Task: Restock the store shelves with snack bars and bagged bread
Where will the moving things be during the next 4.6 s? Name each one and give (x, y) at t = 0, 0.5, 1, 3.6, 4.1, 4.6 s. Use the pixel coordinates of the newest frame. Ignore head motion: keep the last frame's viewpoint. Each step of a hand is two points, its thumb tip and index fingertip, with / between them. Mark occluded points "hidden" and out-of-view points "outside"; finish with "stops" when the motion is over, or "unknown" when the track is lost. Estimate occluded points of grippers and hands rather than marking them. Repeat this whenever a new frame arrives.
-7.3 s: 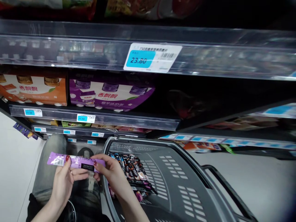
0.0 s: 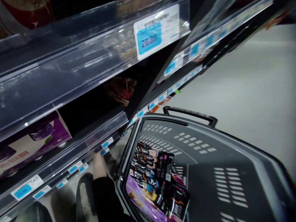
gray shopping basket: (197, 182) (197, 182) (197, 182) (197, 182) (190, 200) outside
bunch of purple stick packets: hidden hidden (95, 213) hidden hidden outside

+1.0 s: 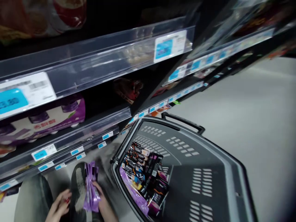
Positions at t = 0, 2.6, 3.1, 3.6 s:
gray shopping basket: (178, 176) (178, 176) (171, 184) (161, 196)
bunch of purple stick packets: (92, 187) hidden hidden outside
purple stick packet: hidden outside outside (72, 221)
right hand: (94, 181)/(91, 183) (59, 211)/(60, 214) unknown

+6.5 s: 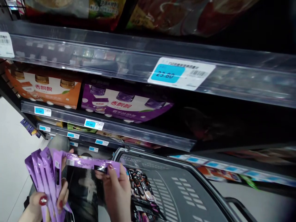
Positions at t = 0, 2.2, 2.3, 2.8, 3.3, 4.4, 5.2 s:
bunch of purple stick packets: hidden (70, 178) (74, 177) (66, 173) (69, 173) (64, 174) (73, 177)
purple stick packet: (90, 164) (123, 176) (124, 178) hidden hidden hidden hidden
purple stick packet: hidden hidden hidden (103, 178) (101, 162) (142, 185) hidden
right hand: (110, 164)/(108, 165) (123, 152)/(124, 161) (122, 155)/(118, 161) (116, 167)/(114, 170) (127, 169)/(127, 174) (148, 167)/(149, 173) (105, 160)/(103, 154)

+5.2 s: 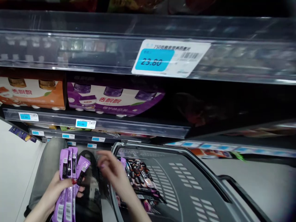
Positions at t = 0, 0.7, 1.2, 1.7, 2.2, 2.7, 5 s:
bunch of purple stick packets: (68, 184) (60, 182) (58, 181) (75, 193) (55, 174) (64, 176) hidden
purple stick packet: hidden (97, 176) (94, 183) (155, 195) (124, 174) (119, 172) hidden
left hand: (78, 178)/(77, 173) (67, 178)/(69, 162) (66, 171)/(68, 161) (81, 194)/(86, 186) (63, 167)/(61, 159) (73, 171)/(72, 166) unknown
right hand: (100, 161)/(98, 154) (112, 167)/(112, 169) (111, 183)/(107, 179) (162, 179)/(165, 178) (117, 159)/(117, 160) unknown

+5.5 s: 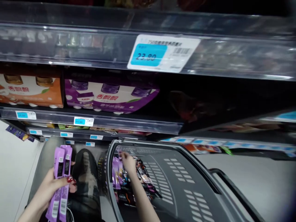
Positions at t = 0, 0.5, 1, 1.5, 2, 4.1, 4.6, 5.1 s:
bunch of purple stick packets: (61, 183) (68, 189) (52, 173) (53, 170) (54, 171) (58, 176) (58, 176) (61, 175)
purple stick packet: hidden (81, 180) (85, 164) (83, 164) (82, 164) (118, 171) (115, 170) hidden
left hand: (73, 175)/(73, 163) (81, 188)/(83, 175) (59, 164)/(61, 148) (59, 157)/(61, 146) (60, 157)/(63, 147) (65, 168)/(63, 162) (67, 168)/(65, 165) (70, 167)/(68, 163)

